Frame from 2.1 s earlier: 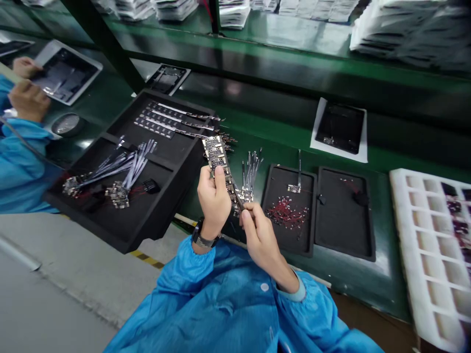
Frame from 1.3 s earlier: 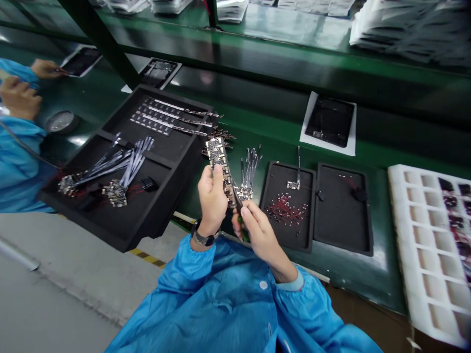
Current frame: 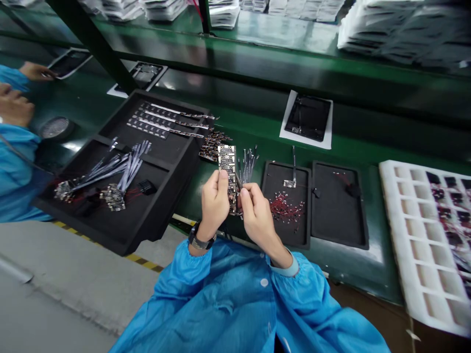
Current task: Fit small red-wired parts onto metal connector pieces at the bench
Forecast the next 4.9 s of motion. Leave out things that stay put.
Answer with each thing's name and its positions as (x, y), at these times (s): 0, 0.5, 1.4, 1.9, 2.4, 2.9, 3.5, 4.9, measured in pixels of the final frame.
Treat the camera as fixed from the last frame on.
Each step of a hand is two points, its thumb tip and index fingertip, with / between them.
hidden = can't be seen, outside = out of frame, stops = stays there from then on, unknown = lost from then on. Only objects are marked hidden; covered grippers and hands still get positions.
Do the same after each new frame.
green-handled cutters: (240, 190) (239, 204) hidden hidden (239, 202) (242, 188) (253, 166) (244, 140)
panel of connector boards with ribbons: (228, 171) (229, 173) (224, 171) (224, 170) (225, 171) (230, 178) (236, 179) (220, 180)
left hand: (224, 172)/(226, 188) (228, 168)/(232, 182) (222, 168)/(225, 186) (223, 168)/(224, 186) (224, 169)/(228, 183) (231, 177)/(233, 189) (238, 178)/(236, 188) (214, 174)/(216, 167)
right hand: (243, 190)/(238, 196) (241, 188)/(238, 197) (239, 194)/(233, 199) (239, 195)/(235, 199) (240, 193)/(237, 201) (245, 177)/(242, 187) (245, 164)/(249, 167) (235, 140)/(241, 139)

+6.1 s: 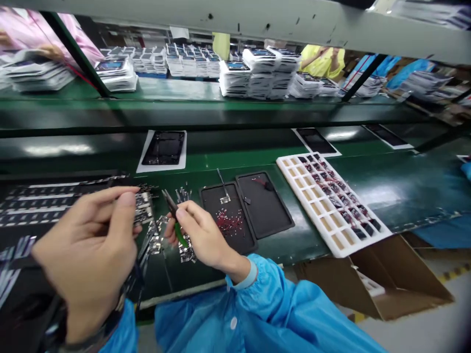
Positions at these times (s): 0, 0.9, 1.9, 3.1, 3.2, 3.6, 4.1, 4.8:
green-handled cutters: (175, 218) (171, 228) (258, 212) (305, 208) (308, 208) (286, 203) (294, 211) (294, 211)
small metal connector piece: (143, 207) (158, 210) hidden hidden hidden (135, 230) hidden hidden
connector board with ribbon cable: (224, 199) (224, 199) (224, 199) (224, 199) (224, 199) (224, 199) (224, 199) (237, 194)
left hand: (135, 201)/(131, 188) (148, 199)/(153, 197) unknown
right hand: (176, 208)/(174, 220) (173, 217)/(174, 228) (263, 206)/(252, 213) unknown

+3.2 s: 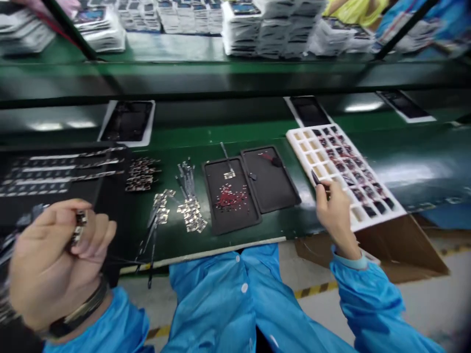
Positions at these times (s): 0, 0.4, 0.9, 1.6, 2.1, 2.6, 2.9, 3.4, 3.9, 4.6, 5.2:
green-handled cutters: (319, 183) (295, 178) (300, 185) stops
panel of connector boards with ribbons: (162, 206) (162, 206) (168, 201) (167, 207) (167, 206) (166, 208) (165, 208) (164, 202) (162, 197) (156, 196) (157, 197)
connector board with ribbon cable: (229, 174) (229, 174) (229, 174) (243, 168) (261, 137) (272, 125) (277, 119) stops
right hand: (327, 186)/(324, 182) (296, 180)/(297, 177) (244, 173)/(245, 167) (255, 162)/(255, 160) (272, 124)/(268, 124) unknown

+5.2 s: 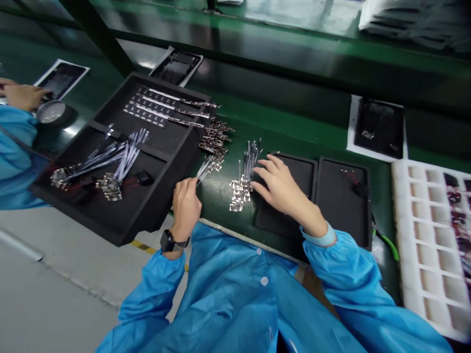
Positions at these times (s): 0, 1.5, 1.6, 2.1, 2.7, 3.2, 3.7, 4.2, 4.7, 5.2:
connector board with ribbon cable: hidden (273, 154) (274, 153) (274, 155) (289, 171) (292, 177) (293, 180) (292, 181) stops
small black wired module: hidden (360, 193) (361, 192) (377, 190) hidden hidden hidden hidden hidden hidden
left hand: (194, 190)/(200, 179) (271, 159)/(268, 155) (273, 158)/(270, 154) (274, 158)/(269, 155) (289, 172)/(285, 170) (293, 177)/(288, 174) (293, 179)/(288, 177) (293, 180)/(288, 178) (294, 184)/(288, 181) (295, 186)/(288, 184)
right hand: (253, 183)/(252, 172) (351, 195)/(359, 189) (356, 195)/(359, 190) (385, 184)/(373, 190) (305, 182)/(298, 183) (296, 185)/(290, 186) (297, 184)/(292, 188) (295, 186)/(290, 189) (293, 187)/(289, 190) (292, 189)/(288, 192)

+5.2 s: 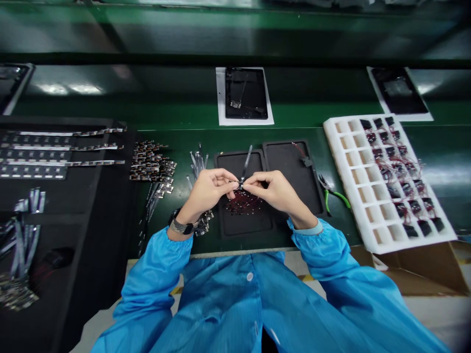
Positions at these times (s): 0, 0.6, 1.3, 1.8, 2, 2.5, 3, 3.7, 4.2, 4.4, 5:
connector board with ribbon cable: (241, 183) (242, 189) (241, 190) (203, 169) (200, 169) (202, 165) (208, 169) (213, 171) (226, 181) (239, 196) (241, 201)
small red-wired part: hidden hidden hidden hidden hidden (235, 188) (236, 187) (237, 190) (247, 200) (243, 198) (242, 202)
left hand: (243, 185)/(238, 184) (243, 191)/(240, 188) (242, 191)/(240, 190) (203, 174)/(195, 170) (200, 172)/(194, 168) (202, 168)/(196, 163) (208, 170)/(203, 165) (213, 172)/(210, 169) (227, 185)/(230, 174) (237, 196)/(239, 192) (240, 201)/(244, 202)
right hand: (243, 187)/(242, 190) (243, 193)/(244, 196) (242, 196)/(244, 199) (233, 201)/(231, 198) (232, 196)/(233, 198) (239, 187)/(236, 188) (240, 187)/(238, 188) (239, 191)/(240, 191) (248, 205)/(250, 205) (245, 203)/(247, 203) (245, 207)/(247, 208)

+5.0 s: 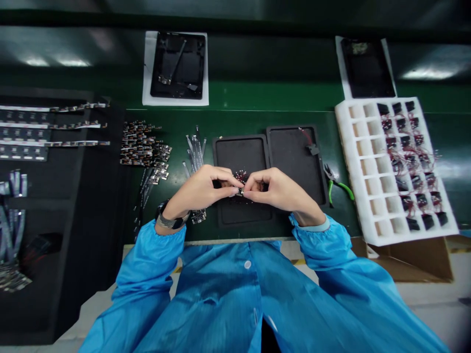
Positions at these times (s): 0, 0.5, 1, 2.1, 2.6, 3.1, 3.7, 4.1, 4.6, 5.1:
connector board with ribbon cable: (241, 190) (240, 191) (240, 193) (228, 185) (345, 63) (330, 82) (309, 78) stops
black speaker with red wires: (313, 150) (313, 150) (313, 150) hidden hidden (329, 153) (318, 143) (306, 150) (304, 156) (302, 158)
left hand: (239, 190)/(245, 191) (238, 190)/(243, 193) (239, 192)/(243, 192) (239, 183)/(243, 176) (397, 42)/(412, 36) (342, 90)/(344, 85) (197, 155)/(195, 149) (167, 195)/(165, 188) (202, 192)/(202, 189) (215, 170)/(212, 166)
right hand: (245, 196)/(247, 197) (242, 195)/(244, 197) (242, 196)/(243, 198) (280, 155)/(273, 160) (343, 131)/(333, 135) (346, 132)/(337, 133) (305, 144)/(309, 144) (322, 135)/(320, 137) (305, 145)/(298, 135) (258, 163)/(254, 170)

